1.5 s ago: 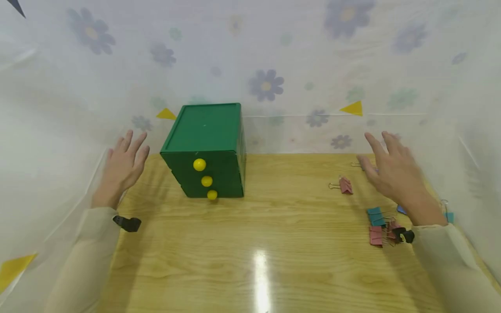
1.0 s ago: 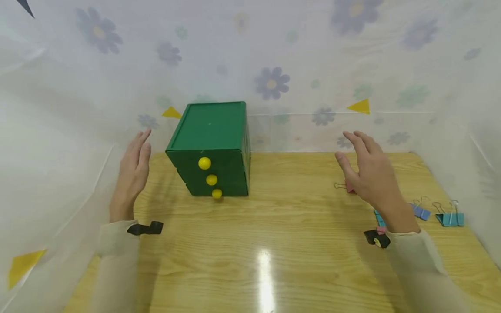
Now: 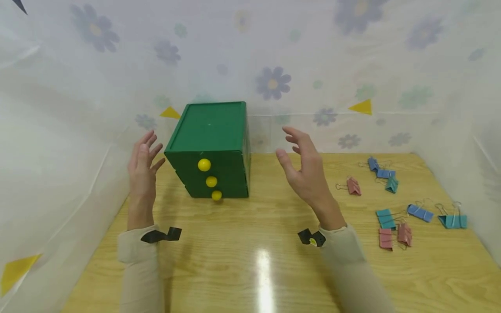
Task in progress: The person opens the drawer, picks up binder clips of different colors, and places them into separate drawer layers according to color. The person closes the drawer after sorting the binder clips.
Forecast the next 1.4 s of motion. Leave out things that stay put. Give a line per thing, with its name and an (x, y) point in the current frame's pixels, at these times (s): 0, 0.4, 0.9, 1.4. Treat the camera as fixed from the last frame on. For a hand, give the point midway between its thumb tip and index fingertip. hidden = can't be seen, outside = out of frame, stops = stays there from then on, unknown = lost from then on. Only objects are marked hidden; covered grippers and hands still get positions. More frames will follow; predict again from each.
left hand: (152, 139) (161, 138) (171, 139) (173, 139)
right hand: (282, 141) (252, 142) (244, 147) (244, 148)

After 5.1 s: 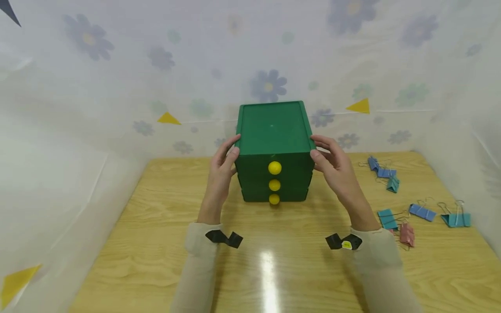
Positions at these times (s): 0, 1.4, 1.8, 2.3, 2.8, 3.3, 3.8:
green drawer with yellow knob: (275, 164) (275, 165) (275, 171) (276, 187) (278, 199) (279, 207) (279, 210)
right hand: (316, 145) (279, 169) (279, 178) (281, 195) (283, 207) (286, 215) (285, 219)

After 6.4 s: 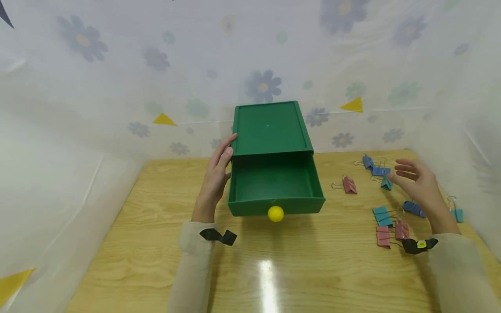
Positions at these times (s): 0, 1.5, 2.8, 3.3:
teal binder clip: (387, 183) (388, 177) (385, 159) hidden
right hand: (395, 167) (390, 176) (385, 160) unknown

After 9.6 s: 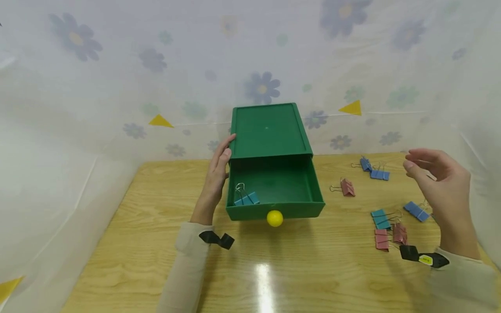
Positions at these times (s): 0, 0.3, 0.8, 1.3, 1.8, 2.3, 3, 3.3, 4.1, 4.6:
teal binder clip: (446, 219) (446, 219) (446, 219) (446, 219) (448, 218) (447, 217) (446, 215) (453, 215) (445, 195) (428, 187)
right hand: (412, 160) (432, 166) (455, 184) (455, 201) (450, 209) (453, 209) (448, 210) (453, 209) (444, 190) (424, 180)

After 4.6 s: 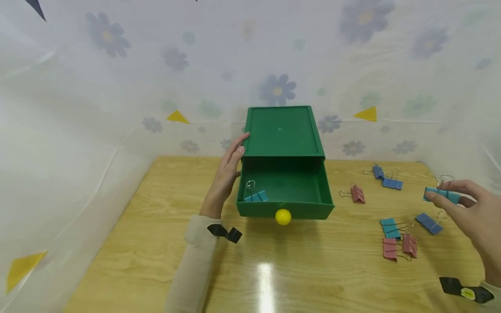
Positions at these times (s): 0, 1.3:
teal binder clip: (441, 197) (379, 160)
right hand: (438, 190) (390, 159)

